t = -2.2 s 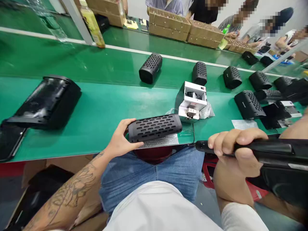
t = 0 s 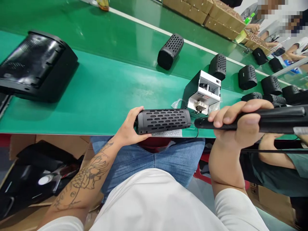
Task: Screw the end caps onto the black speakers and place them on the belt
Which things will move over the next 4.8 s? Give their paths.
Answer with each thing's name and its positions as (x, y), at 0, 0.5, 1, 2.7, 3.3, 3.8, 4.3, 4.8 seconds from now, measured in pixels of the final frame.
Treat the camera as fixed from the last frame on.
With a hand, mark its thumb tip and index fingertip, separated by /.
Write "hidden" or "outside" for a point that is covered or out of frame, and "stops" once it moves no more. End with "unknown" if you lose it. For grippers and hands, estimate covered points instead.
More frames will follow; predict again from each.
black perforated speaker: (164, 121) (163, 121) (162, 121) (153, 122) (159, 126) (165, 130) (166, 134) (165, 122)
black corded electric screwdriver: (262, 120) (216, 120) (207, 118) (179, 120) (160, 122) (260, 87) (254, 99) (241, 95)
right hand: (248, 114)/(239, 115) (179, 124)/(188, 122) (168, 131)/(180, 126) (131, 134)/(151, 124) (109, 156)/(140, 133) (242, 77)/(236, 85) (242, 90)/(237, 94) (226, 87)/(221, 94)

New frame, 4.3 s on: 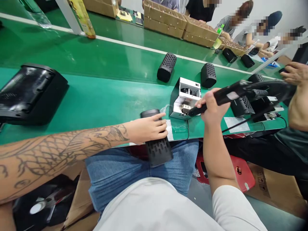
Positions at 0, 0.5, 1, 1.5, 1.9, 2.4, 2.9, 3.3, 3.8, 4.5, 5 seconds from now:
black perforated speaker: (156, 140) (155, 129) (155, 129) (155, 130) (155, 130) (155, 130) (155, 129) (153, 130) stops
black corded electric screwdriver: (222, 97) (213, 94) (232, 127) (213, 121) (209, 117) (206, 122) (226, 102) (212, 96) (194, 138) (183, 128) (193, 123)
left hand: (150, 139)/(166, 139) (155, 140)/(153, 119) (155, 141)/(153, 117) (156, 141)/(153, 118) (156, 141)/(154, 118) (156, 141)/(154, 117) (156, 141)/(154, 117) (141, 144)/(136, 116) (141, 146)/(134, 119) stops
right hand: (209, 91)/(210, 94) (197, 90)/(198, 95) (208, 129)/(209, 127) (187, 122)/(193, 123) (179, 118)/(185, 124) (178, 127)/(185, 127) (202, 100)/(205, 102) (198, 91)/(202, 95) (165, 150)/(176, 138) (149, 142)/(164, 135) (166, 132)/(174, 126)

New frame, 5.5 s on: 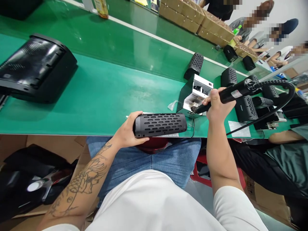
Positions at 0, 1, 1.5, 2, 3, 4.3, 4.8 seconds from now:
black perforated speaker: (161, 124) (152, 125) (146, 116) (141, 106) (152, 48) stops
black corded electric screwdriver: (228, 95) (167, 123) (154, 127) (253, 127) (210, 126) hidden hidden
right hand: (213, 88)/(213, 94) (128, 139)/(145, 128) (119, 156)/(134, 136) (222, 149)/(197, 127) (216, 118)/(209, 117) unknown

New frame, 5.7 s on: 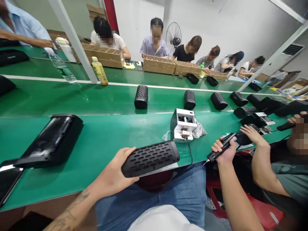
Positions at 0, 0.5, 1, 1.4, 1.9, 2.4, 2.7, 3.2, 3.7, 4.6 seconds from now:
black perforated speaker: (151, 158) (158, 158) (158, 160) (158, 159) (157, 159) (157, 160) (157, 160) (156, 160) (155, 161) (150, 165)
black corded electric screwdriver: (222, 147) (203, 122) (216, 129) (206, 125) (217, 160) (207, 156) (203, 157) (209, 127) (215, 135) (179, 166)
left hand: (134, 171)/(136, 146) (145, 173)/(137, 151) (145, 174)/(139, 150) (146, 174)/(138, 150) (148, 175)/(138, 150) (149, 175)/(138, 150) (149, 175)/(139, 150) (149, 174)/(140, 152) (149, 174)/(140, 151) (151, 175)/(142, 150)
right hand: (232, 137)/(221, 138) (201, 121)/(196, 120) (213, 128)/(203, 122) (202, 124)/(196, 123) (233, 176)/(205, 153) (206, 172)/(192, 155) (199, 170)/(188, 159) (203, 127)/(200, 124) (216, 135)/(206, 130) (167, 182)/(167, 169)

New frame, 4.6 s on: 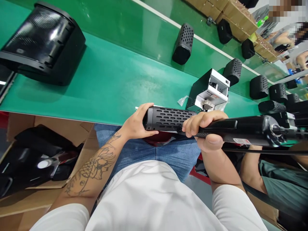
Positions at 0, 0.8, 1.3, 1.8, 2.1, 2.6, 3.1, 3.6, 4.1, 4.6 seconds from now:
black perforated speaker: (169, 120) (170, 121) (169, 121) (171, 120) (165, 120) (162, 121) (161, 120) (170, 124) (170, 124) (170, 116)
black corded electric screwdriver: (233, 130) (266, 92) (251, 97) (270, 135) (233, 144) (192, 126) (195, 128) (264, 89) (257, 101) (279, 132)
left hand: (157, 132)/(154, 104) (155, 132)/(153, 107) (155, 131)/(152, 106) (157, 133)/(154, 105) (159, 133)/(155, 105) (160, 133)/(157, 106) (161, 133)/(156, 106) (159, 149)/(159, 131) (161, 126)/(179, 118) (168, 126)/(171, 105)
right hand: (207, 142)/(200, 128) (265, 78)/(252, 89) (251, 85)/(241, 92) (293, 142)/(265, 116) (198, 157)/(186, 127) (163, 137)/(164, 130) (150, 142)/(165, 127) (254, 75)/(248, 84) (254, 89)/(245, 95) (250, 129)/(244, 126)

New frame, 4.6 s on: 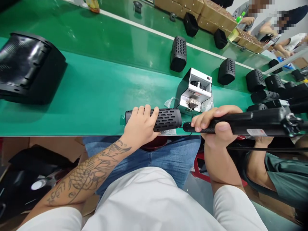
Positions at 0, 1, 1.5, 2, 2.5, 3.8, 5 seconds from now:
black perforated speaker: (157, 120) (157, 120) (158, 120) (155, 121) (155, 121) (156, 121) (148, 122)
black corded electric screwdriver: (243, 123) (219, 121) (225, 91) (234, 128) (189, 123) (227, 91) (159, 122)
left hand: (157, 130)/(157, 109) (158, 130)/(157, 109) (155, 133)/(155, 107) (140, 136)/(133, 109) (141, 135)/(135, 109) (142, 136)/(134, 110) (146, 137)/(139, 110)
right hand: (217, 124)/(214, 121) (194, 125)/(199, 126) (211, 79)/(213, 87) (222, 126)/(221, 115) (161, 125)/(168, 124) (216, 80)/(215, 88) (121, 136)/(138, 127)

